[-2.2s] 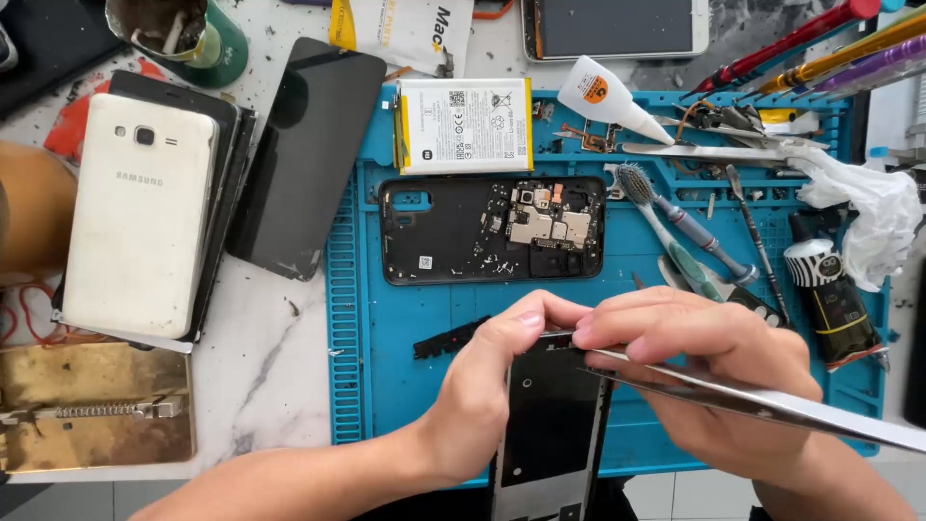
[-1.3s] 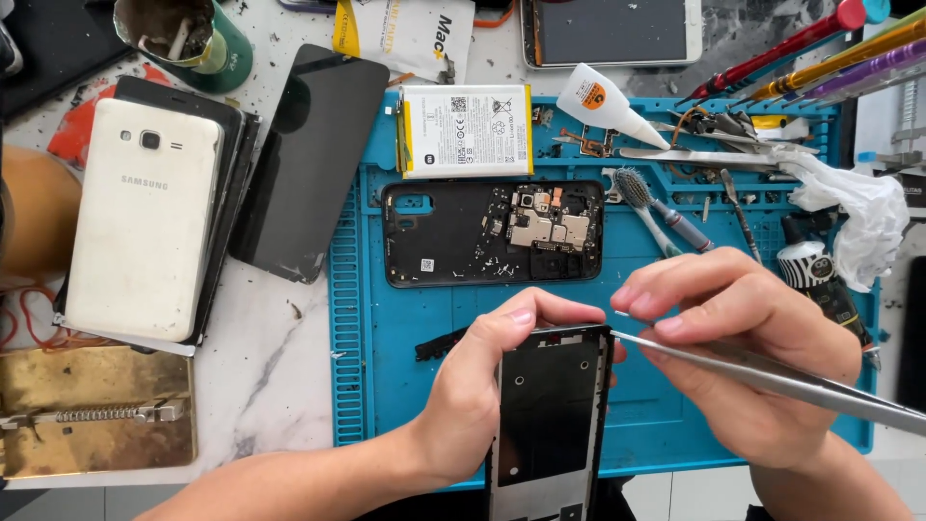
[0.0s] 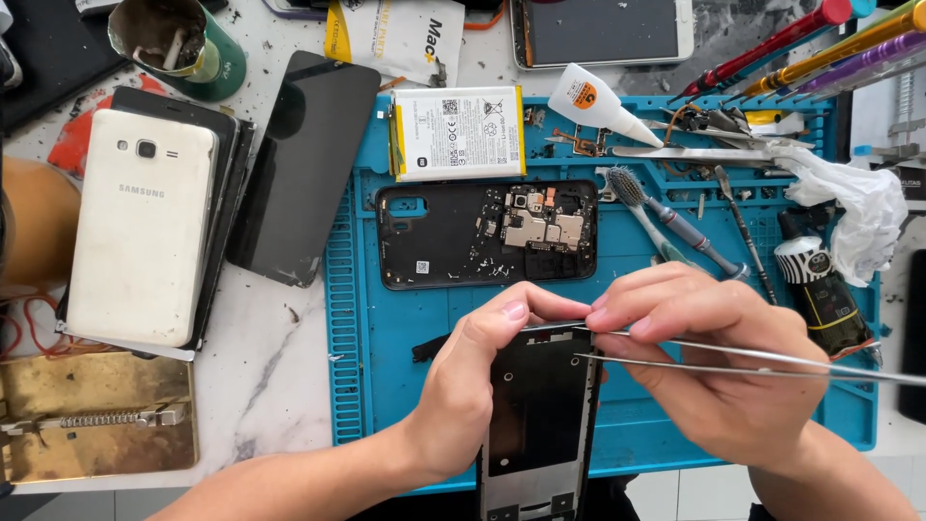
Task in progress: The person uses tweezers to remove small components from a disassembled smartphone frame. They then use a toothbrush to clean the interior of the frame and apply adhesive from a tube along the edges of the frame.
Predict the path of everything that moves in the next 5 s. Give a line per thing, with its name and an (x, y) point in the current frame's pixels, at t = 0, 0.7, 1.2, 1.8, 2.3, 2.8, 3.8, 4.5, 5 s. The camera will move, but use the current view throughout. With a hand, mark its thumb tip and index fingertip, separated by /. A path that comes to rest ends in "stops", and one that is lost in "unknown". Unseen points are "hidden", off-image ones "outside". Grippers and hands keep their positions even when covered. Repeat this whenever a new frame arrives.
long metal tweezers: (760, 362) (749, 384) (730, 433) (740, 413) (732, 403) (724, 400) (741, 379) (721, 431) (717, 430)
left hand: (515, 302)/(586, 321) (519, 306)/(586, 327) (530, 319)/(574, 315) (513, 309)/(583, 323) (515, 305)/(584, 326) (515, 305)/(581, 326) (522, 307)/(587, 327) stops
right hand: (611, 351)/(641, 334) (594, 357)/(618, 347) (583, 357)/(595, 354) (588, 369)/(609, 360) (583, 363)/(606, 352) (580, 365)/(600, 351) (597, 359)/(610, 349) (574, 378)/(601, 371) (572, 377)/(599, 371)

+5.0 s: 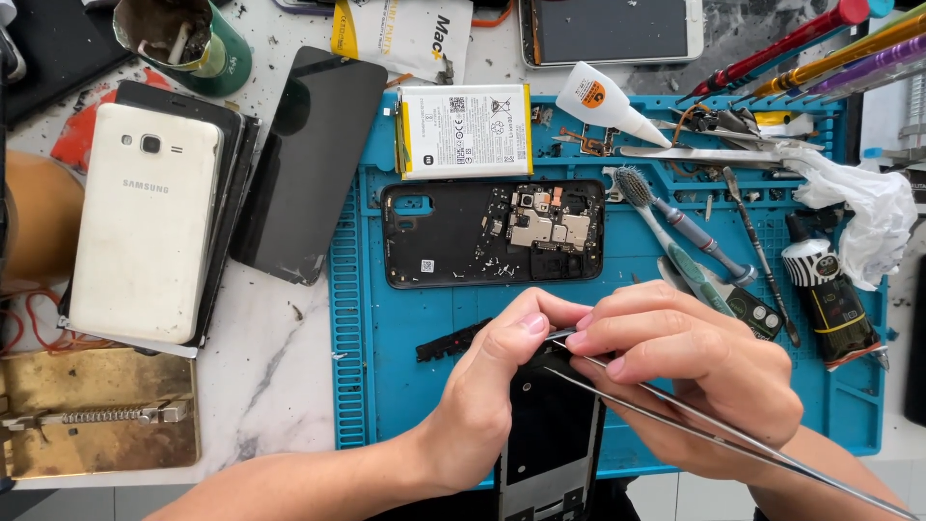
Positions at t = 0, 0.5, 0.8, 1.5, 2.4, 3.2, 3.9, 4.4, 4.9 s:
long metal tweezers: (731, 436) (730, 435) (728, 434) (720, 439) (717, 436) (759, 388) (750, 405) (724, 427) (761, 378)
left hand: (535, 309)/(598, 336) (537, 313)/(598, 336) (535, 312)/(597, 336) (534, 306)/(596, 330) (536, 313)/(593, 334) (539, 304)/(590, 348) (543, 309)/(597, 346) (549, 312)/(583, 349) (547, 310)/(596, 350)
right hand: (581, 379)/(610, 373) (581, 379)/(613, 374) (582, 381)/(612, 375) (582, 380)/(609, 373) (577, 377)/(607, 374) (619, 367)/(615, 355) (612, 374)/(602, 362) (589, 375)/(585, 357) (612, 366)/(602, 355)

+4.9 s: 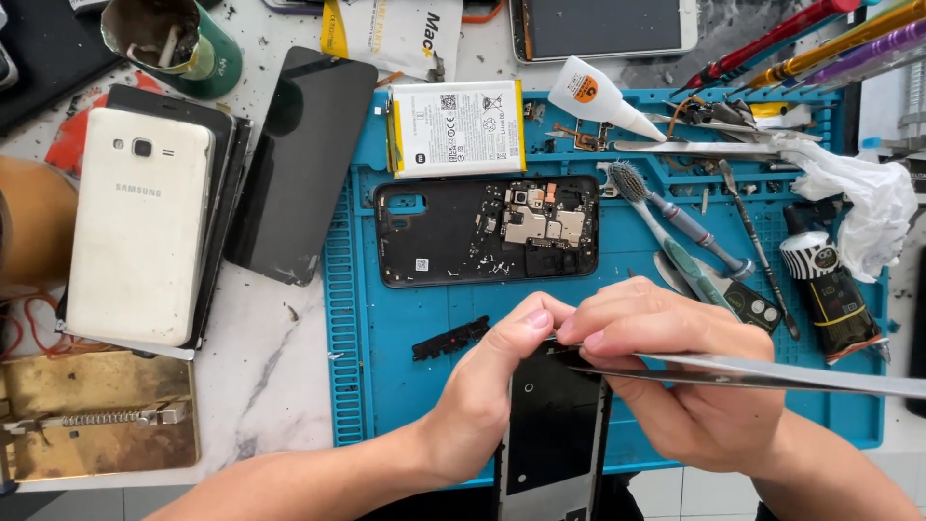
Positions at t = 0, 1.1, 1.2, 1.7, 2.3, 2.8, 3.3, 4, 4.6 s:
black smartphone frame: (553, 441) (551, 442) (550, 442) (550, 442) (553, 438) (550, 442) (550, 441) (552, 432) (541, 420)
long metal tweezers: (752, 373) (746, 354) (745, 358) (745, 367) (728, 451) (754, 365) (754, 400) (768, 277) (621, 183)
left hand: (539, 309)/(590, 347) (536, 310)/(584, 346) (536, 310)/(588, 344) (538, 310)/(584, 343) (542, 318)/(579, 337) (531, 311)/(576, 355) (532, 311)/(578, 355) (529, 303)/(593, 323) (501, 271)/(577, 295)
right hand: (603, 364)/(593, 352) (603, 354)/(591, 341) (598, 356)/(588, 344) (595, 356)/(583, 344) (575, 377)/(568, 356) (610, 361)/(599, 349) (594, 370)/(584, 359) (646, 330)/(640, 308) (694, 206)/(681, 205)

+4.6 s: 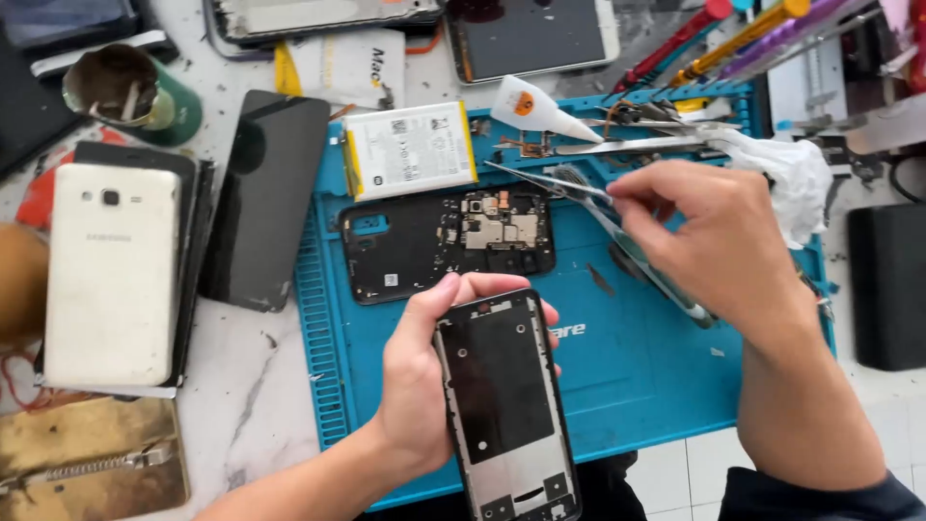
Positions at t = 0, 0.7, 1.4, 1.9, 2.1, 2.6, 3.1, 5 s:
black smartphone frame: (505, 408) (494, 387) (486, 386) (488, 401) (481, 398) (476, 403) stops
green and white toothbrush: (644, 263) (661, 216) (565, 284) (514, 306) (541, 315) (600, 269) (616, 301) (510, 297)
left hand: (454, 274)/(528, 289) (422, 250)/(494, 260) (407, 252)/(507, 257) (400, 257)/(519, 266) (394, 259)/(525, 271) (390, 265)/(516, 276) (395, 268)/(517, 278) (382, 281)/(496, 269)
right hand: (626, 197)/(614, 197) (668, 228)/(632, 172) (607, 302)/(584, 265) (580, 317)/(550, 294) (574, 319)/(552, 311) (629, 265)/(630, 257) (645, 301)/(646, 280) (571, 292)/(554, 281)

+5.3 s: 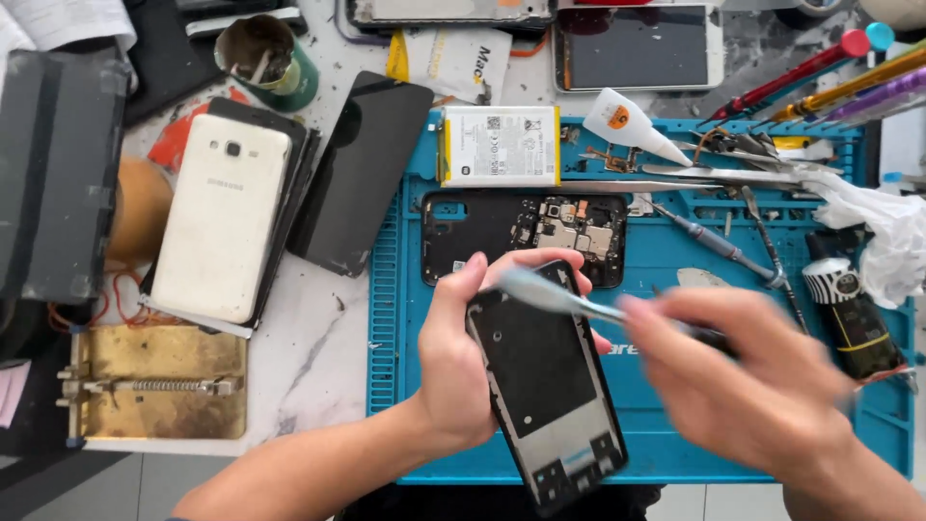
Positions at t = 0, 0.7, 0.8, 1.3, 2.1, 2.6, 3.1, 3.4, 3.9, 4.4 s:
black smartphone frame: (546, 386) (538, 386) (541, 390) (551, 410) (557, 423) (563, 427) (562, 428) (560, 424) (565, 420) (566, 427)
long metal tweezers: (637, 187) (637, 187) (637, 187) (637, 187) (637, 187) (630, 187) (723, 193) (818, 198) (784, 383) (744, 431)
green and white toothbrush: (619, 314) (751, 367) (620, 288) (693, 246) (648, 303) stops
left hand: (479, 251)/(581, 261) (475, 257)/(590, 268) (474, 255)/(586, 265) (503, 270)/(619, 304) (521, 282)/(639, 329) (534, 289)/(648, 339) (532, 287)/(647, 338) (532, 285)/(644, 334) (540, 287)/(645, 331) (545, 295)/(639, 332)
right hand: (670, 334)/(645, 322) (755, 335)/(705, 333) (664, 314)/(641, 292) (723, 287)/(710, 242) (686, 199)/(673, 165) (667, 198)/(661, 174) (752, 201)/(742, 187) (778, 267)/(770, 219) (774, 387)/(767, 371) (670, 416)/(682, 393)

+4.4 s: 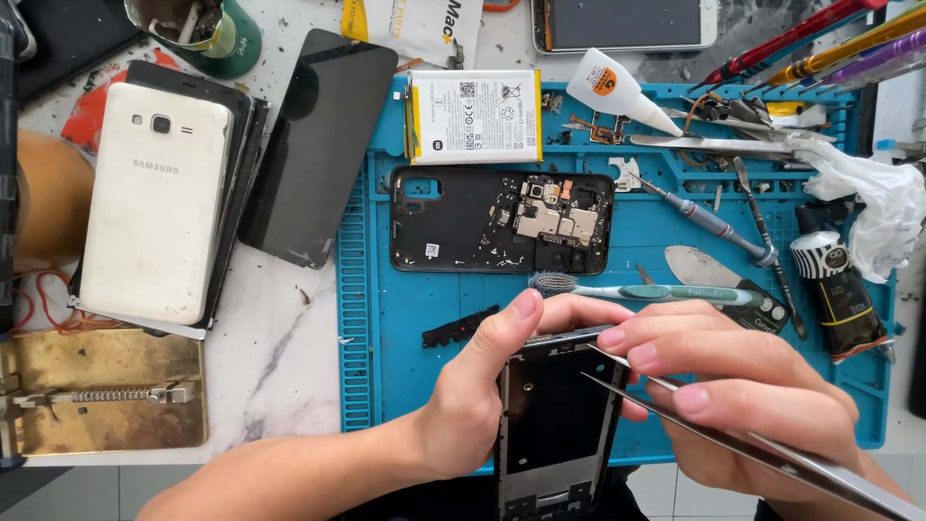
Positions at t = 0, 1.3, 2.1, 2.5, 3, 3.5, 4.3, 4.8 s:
long metal tweezers: (752, 441) (750, 433) (691, 442) (765, 431) (750, 431) (777, 434) (715, 439) (724, 175)
left hand: (531, 290)/(632, 324) (546, 309)/(638, 336) (550, 310)/(628, 320) (544, 307)/(634, 333) (547, 309)/(635, 330) (543, 311)/(632, 330) (543, 309)/(629, 322) (533, 283)/(647, 337)
right hand: (669, 419)/(683, 398) (665, 419)/(679, 400) (630, 404)/(645, 394) (660, 404)/(678, 392) (649, 403)/(666, 391) (666, 407)/(680, 395) (633, 401)/(650, 389) (716, 247)/(704, 241)

